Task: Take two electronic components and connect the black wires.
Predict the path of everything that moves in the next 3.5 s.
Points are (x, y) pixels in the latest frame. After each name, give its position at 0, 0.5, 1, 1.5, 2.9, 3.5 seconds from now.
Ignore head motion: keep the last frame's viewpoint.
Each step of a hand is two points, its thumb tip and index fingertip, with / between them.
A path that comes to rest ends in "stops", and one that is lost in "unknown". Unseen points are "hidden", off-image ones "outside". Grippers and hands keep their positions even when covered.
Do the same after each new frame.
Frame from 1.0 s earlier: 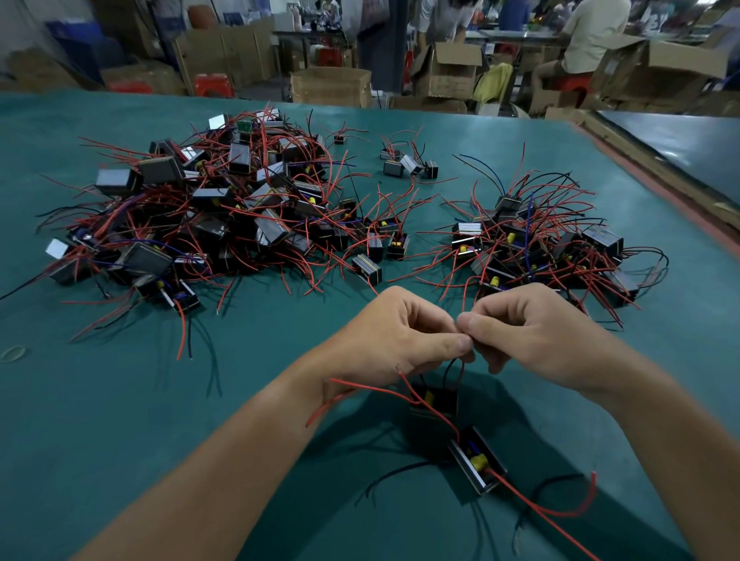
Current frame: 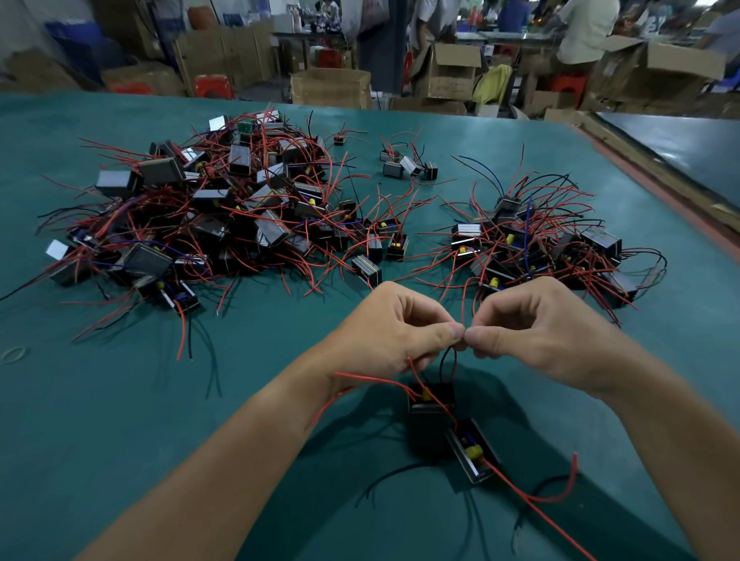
black box component with red and black wires: (431, 399) (428, 395) (411, 389) (423, 404) stops
black box component with red and black wires: (473, 451) (473, 451) (462, 429) (477, 423) (477, 418) (476, 426)
left hand: (455, 329)/(456, 349) (454, 336)/(456, 345) (426, 299)/(429, 314) (426, 302)/(426, 311) (414, 307)/(406, 302) (420, 288)/(424, 284)
right hand: (464, 338)/(472, 353) (459, 320)/(493, 349) (423, 375)/(428, 372) (433, 347)/(459, 371) (474, 295)/(462, 315) (459, 304)/(447, 322)

